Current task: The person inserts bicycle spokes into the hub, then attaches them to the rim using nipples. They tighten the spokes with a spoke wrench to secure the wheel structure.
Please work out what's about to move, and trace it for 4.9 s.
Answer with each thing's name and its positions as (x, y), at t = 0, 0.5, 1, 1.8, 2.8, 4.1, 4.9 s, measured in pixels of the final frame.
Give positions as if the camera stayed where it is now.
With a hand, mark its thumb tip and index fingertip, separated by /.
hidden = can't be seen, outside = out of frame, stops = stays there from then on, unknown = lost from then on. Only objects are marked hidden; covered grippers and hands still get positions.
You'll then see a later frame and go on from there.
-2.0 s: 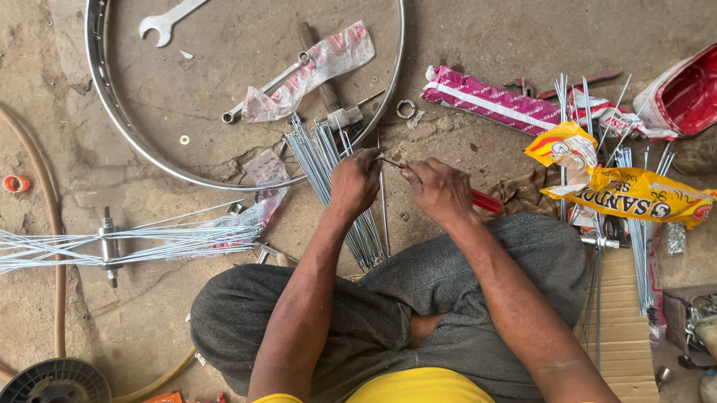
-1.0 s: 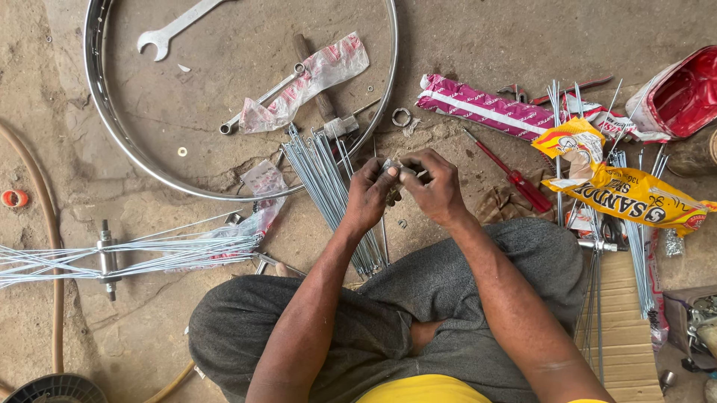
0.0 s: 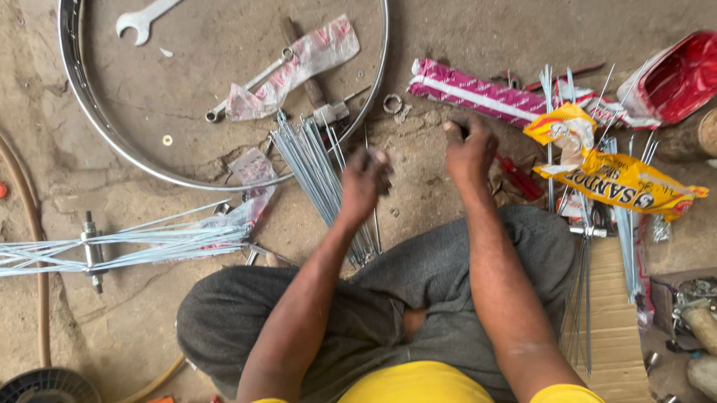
red-handled screwdriver: (503, 163) (496, 177) (422, 167) (435, 178) (484, 162) stops
small clear bag of spoke nipples: (379, 163) (350, 151) (339, 146) (352, 156) (383, 168) (406, 171) (402, 164)
left hand: (388, 160)/(390, 159) (351, 151)/(352, 142) (343, 144)/(344, 140) (359, 159)/(361, 153) (379, 159)/(383, 162) (401, 187)/(400, 159) (399, 173)/(395, 157)
right hand: (453, 128)/(463, 125) (456, 158)/(459, 140) (430, 184)/(412, 159) (392, 174)/(392, 161) (404, 161)/(404, 156) (412, 145)/(396, 163) (419, 142)/(402, 156)

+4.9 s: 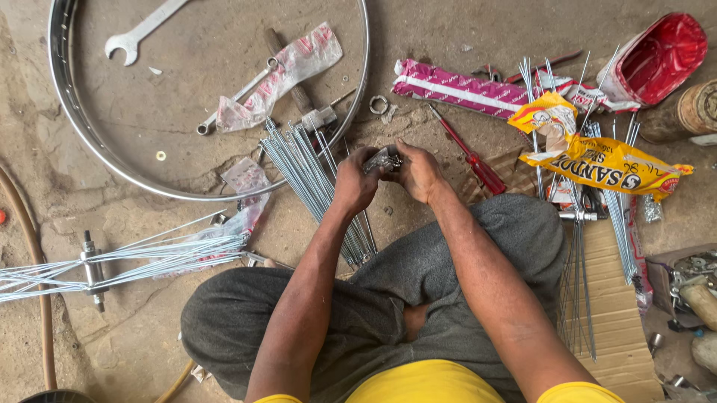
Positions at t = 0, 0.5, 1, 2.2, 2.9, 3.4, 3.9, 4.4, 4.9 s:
small clear bag of spoke nipples: (383, 161) (376, 162) (385, 166) hidden (435, 151) (422, 154) stops
left hand: (381, 170)/(377, 154) (372, 175)/(374, 156) (383, 179)/(384, 162) (349, 152)/(352, 139) (304, 136)/(302, 129) (218, 143)/(217, 134) (318, 187)/(293, 204) (328, 186)/(304, 183) (343, 173)/(335, 180)
right hand: (399, 138)/(383, 153) (403, 143)/(389, 143) (408, 139)/(398, 144) (397, 176)/(379, 157) (401, 160)/(392, 141) (384, 184)/(375, 178) (350, 189)/(354, 189) (347, 202)/(353, 196) (339, 218)/(347, 202)

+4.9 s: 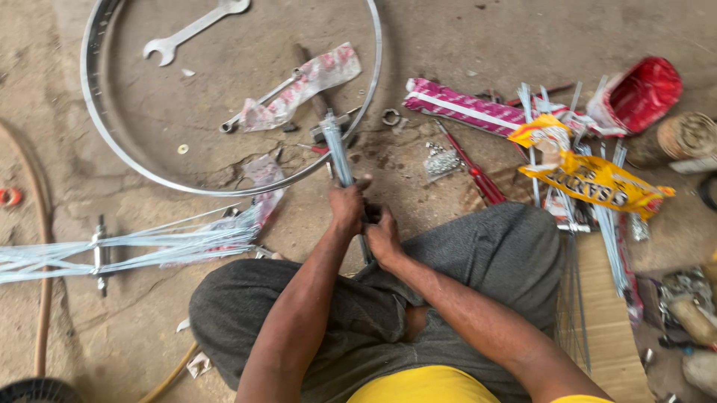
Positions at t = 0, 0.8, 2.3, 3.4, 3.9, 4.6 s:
bundle of loose silver spokes: (348, 188) (407, 184) (378, 161) (398, 161) (681, 258) (705, 325)
left hand: (366, 178)/(357, 184) (438, 181)/(423, 173) (387, 151)/(380, 147) (384, 157)/(387, 150) (426, 175)/(426, 166) (606, 335)/(605, 327)
right hand: (359, 220)/(366, 206) (391, 187)/(381, 179) (365, 207)/(372, 208) (383, 181)/(383, 184) (619, 272)/(624, 271) (642, 317)/(650, 318)

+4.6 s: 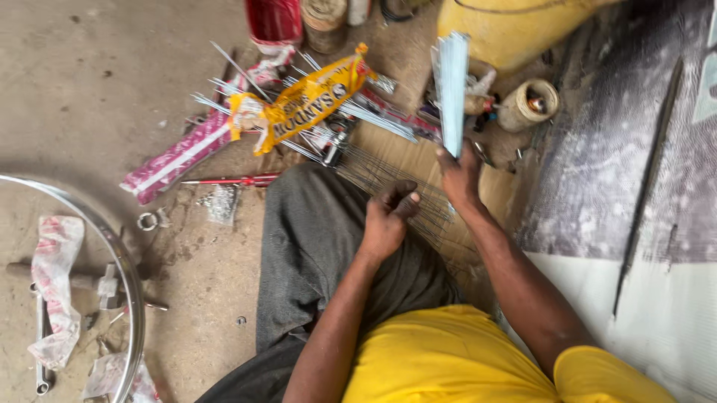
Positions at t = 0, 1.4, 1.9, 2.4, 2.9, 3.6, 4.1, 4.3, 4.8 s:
bundle of loose silver spokes: (453, 123) (326, 89) outside outside outside hidden hidden hidden hidden
chrome bicycle rim: (28, 313) (28, 313) (28, 313) (28, 313) (28, 313) (28, 313) (28, 313) outside outside
wooden-handled hammer: (78, 281) (78, 281) (78, 281) (78, 281) (78, 281) (78, 281) (78, 281) (51, 284) outside
clear plastic wrapper with faded red print: (54, 289) (54, 289) (54, 289) (54, 289) (54, 289) (54, 289) (54, 289) (54, 289) outside
left hand: (416, 196)/(415, 188) (384, 188)/(389, 182) (379, 157)/(382, 155) (231, 45)/(240, 38) (148, 191)/(155, 178) (96, 392)/(95, 383) (106, 350)/(82, 350) (122, 345)/(113, 345) (126, 348)/(113, 342)
right hand: (438, 149)/(443, 144) (345, 122)/(346, 123) outside outside (162, 165)/(155, 161) (103, 344)/(97, 337) (117, 296)/(84, 282) (127, 287)/(102, 287) (5, 179)/(16, 150)

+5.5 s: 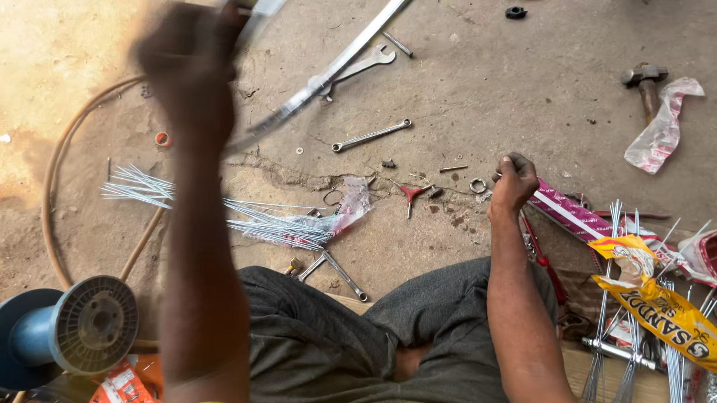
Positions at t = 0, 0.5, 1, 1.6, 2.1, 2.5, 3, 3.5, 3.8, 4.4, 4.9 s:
chrome bicycle rim: (263, 39) (335, 82) (339, 86) (318, 101) (327, 114) (341, 126) (360, 115) (359, 111) (363, 105) (360, 102) (358, 110)
wheel hub threaded with spokes: (213, 209) (213, 209) (213, 209) (213, 209) (213, 209) (213, 209) (213, 209) (179, 205) (185, 203) (147, 178) (12, 207)
clear plastic wrapper with red NICO label: (327, 222) (327, 222) (327, 222) (327, 222) (327, 222) (327, 222) (327, 222) (327, 222) (309, 218) (292, 197) (249, 190)
left hand: (224, 16)/(234, 42) (76, 115)/(114, 133) (189, 166)/(228, 160) (163, 138)/(179, 146) (215, 146)/(223, 159) (254, 170)/(248, 178) (227, 222)/(247, 188) (217, 233)/(229, 223) (224, 226)/(239, 200) (193, 202)/(199, 196) (113, 219)/(109, 206)
right hand: (505, 157)/(509, 153) (500, 152)/(495, 151) (479, 157)/(475, 160) (466, 155)/(475, 155) (440, 158)/(442, 161) (446, 150)/(448, 155) (442, 151)/(448, 146) (442, 154)/(447, 151) (443, 153)/(448, 152) (442, 156)/(449, 153) (320, 207)/(332, 152)

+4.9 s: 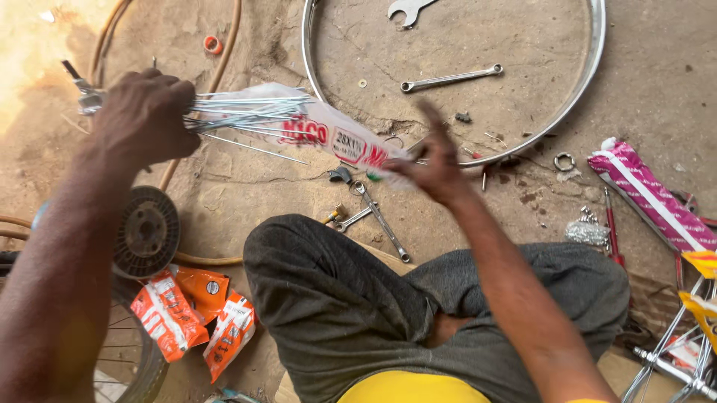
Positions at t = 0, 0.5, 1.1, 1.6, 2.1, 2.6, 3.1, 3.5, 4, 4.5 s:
wheel hub threaded with spokes: (90, 98) (143, 131) (432, 208) (444, 243) (377, 160) (410, 131) (401, 155) (433, 114) (447, 104) (450, 104)
clear plastic wrapper with red NICO label: (325, 131) outside hidden hidden hidden hidden hidden hidden hidden hidden
left hand: (182, 132)/(180, 118) (171, 180)/(154, 160) (549, 244)/(526, 236) (539, 214)/(507, 221) (289, 49)/(264, 96) (334, 98)/(331, 95) (339, 126)/(338, 130) (368, 95)/(372, 99) (384, 91)/(383, 96) (386, 91)/(387, 95)
right hand: (391, 164)/(419, 106) outside outside/(697, 251) (496, 336)/(404, 282) (391, 328)/(379, 231) (449, 197)/(465, 167) (452, 212)/(460, 211) (502, 149)/(504, 141) (460, 120)/(470, 103) (477, 102)/(473, 94)

